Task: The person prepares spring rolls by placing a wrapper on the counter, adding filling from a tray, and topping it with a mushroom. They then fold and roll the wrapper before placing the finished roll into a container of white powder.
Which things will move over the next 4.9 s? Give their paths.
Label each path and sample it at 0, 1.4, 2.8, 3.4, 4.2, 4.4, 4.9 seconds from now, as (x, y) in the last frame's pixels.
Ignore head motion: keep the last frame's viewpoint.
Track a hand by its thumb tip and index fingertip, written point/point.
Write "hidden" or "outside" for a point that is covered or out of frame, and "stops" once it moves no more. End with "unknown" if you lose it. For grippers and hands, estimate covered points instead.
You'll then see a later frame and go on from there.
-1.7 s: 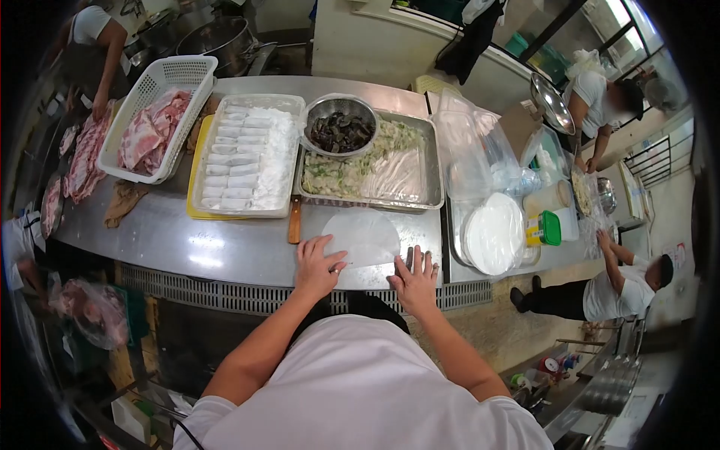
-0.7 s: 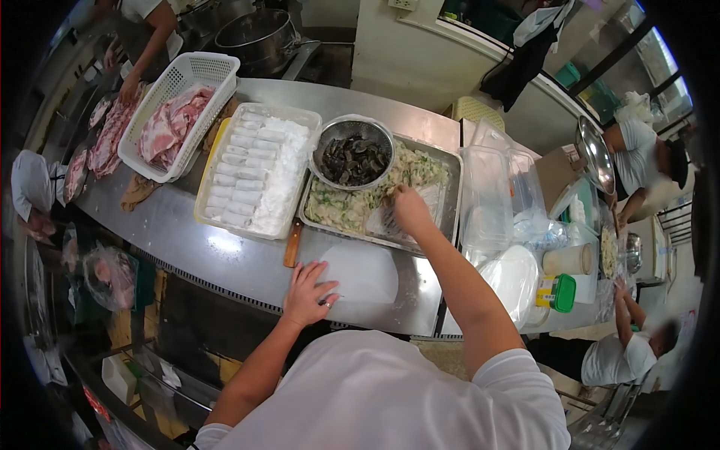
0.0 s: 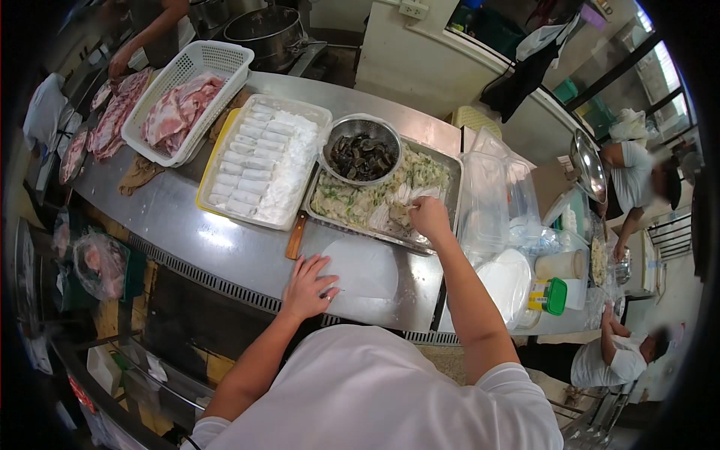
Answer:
portion of meat and vegetable filling: (403, 210) (349, 289) (355, 288) stops
right hand: (410, 212)/(412, 212) (351, 290)/(348, 286) (366, 296)/(367, 284) (379, 240)/(380, 235) (357, 168)/(348, 165) (355, 168)/(347, 166) (359, 166)/(356, 164)

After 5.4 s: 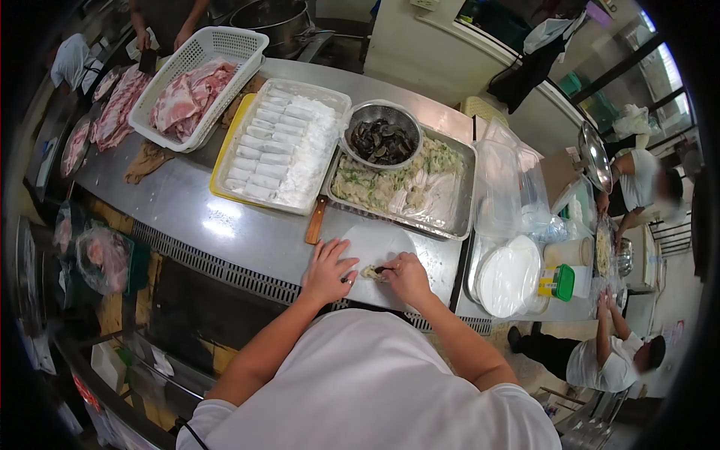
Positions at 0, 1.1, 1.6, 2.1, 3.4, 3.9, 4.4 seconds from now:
round white spring roll wrapper: (377, 252) (379, 254) (376, 254) (382, 256) (379, 273) stops
left hand: (353, 274)/(356, 262) (350, 265)/(348, 247) (348, 261)/(340, 259) (368, 279)/(360, 280) (364, 310)/(377, 281) (374, 300)/(377, 291) (375, 280)/(374, 271)
right hand: (386, 273)/(384, 267) (404, 268)/(413, 257) (398, 276)/(401, 275) (393, 281)/(397, 281) (389, 308)/(387, 286) (383, 301)/(384, 291) (382, 294)/(382, 283)

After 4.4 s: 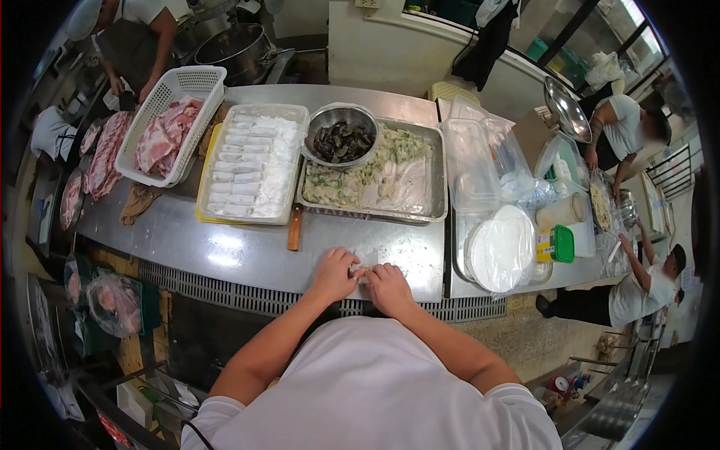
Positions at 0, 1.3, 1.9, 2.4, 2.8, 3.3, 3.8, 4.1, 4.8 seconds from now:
round white spring roll wrapper: (361, 271) (365, 268) (364, 269) (366, 270) (365, 269) (363, 256) (357, 251) (339, 232) (262, 118)
left hand: (359, 274)/(357, 266) (359, 276)/(365, 261) (359, 277)/(364, 262) (360, 278)/(364, 263) (359, 276)/(363, 263) (359, 261)/(362, 249) (342, 266)/(338, 248) (338, 267)/(331, 250) (339, 266)/(332, 249)
right hand: (369, 287)/(367, 276) (395, 228)/(401, 212) (378, 227)/(368, 211) (385, 261)/(360, 250) (379, 279)/(371, 260) (371, 261)/(370, 248) (364, 263)/(360, 241) (343, 240)/(341, 222) (265, 124)/(262, 117)

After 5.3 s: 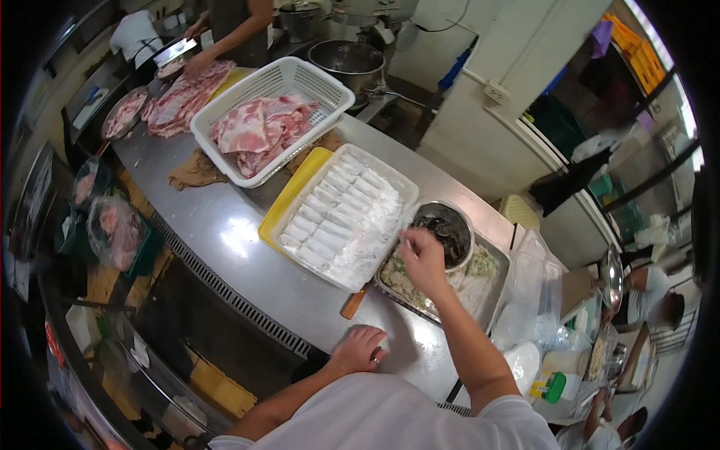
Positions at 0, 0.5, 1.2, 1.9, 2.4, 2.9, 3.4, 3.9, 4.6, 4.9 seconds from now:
round white spring roll wrapper: hidden hidden (517, 381) (512, 388) (426, 355) (405, 341) stops
portion of meat and vegetable filling: hidden hidden hidden hidden hidden hidden hidden hidden (445, 291) (430, 301)
left hand: (382, 352)/(384, 335) (397, 357)/(404, 343) (444, 395)/(456, 385) (453, 394)/(466, 381) (391, 364)/(408, 363) (379, 358)/(380, 347) (382, 376)/(391, 360) (385, 356)/(389, 345) stops
right hand: (403, 246)/(401, 235) (430, 379)/(432, 370) (485, 404)/(489, 399) (483, 404)/(490, 403) (421, 386)/(426, 381) (409, 369)/(416, 370) (405, 381)/(417, 367) (460, 318)/(477, 301) (446, 292)/(444, 284) (436, 306)/(430, 299)

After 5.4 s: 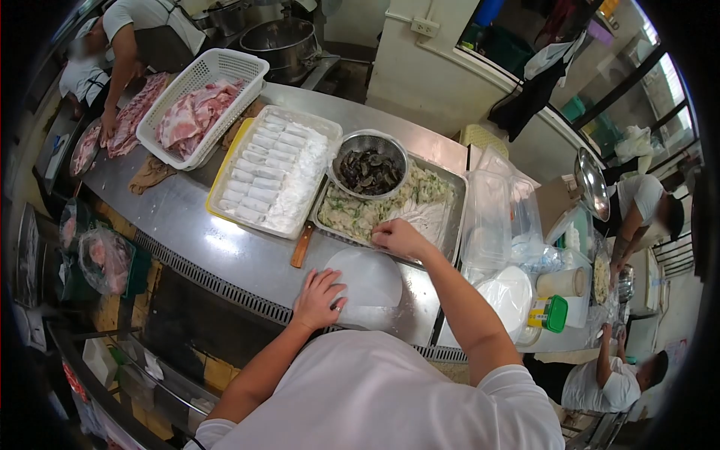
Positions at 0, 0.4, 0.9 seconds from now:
portion of meat and vegetable filling: (376, 238) (375, 239) (372, 256)
right hand: (376, 240)/(375, 235) (378, 241)/(374, 235) (371, 261)/(364, 257)

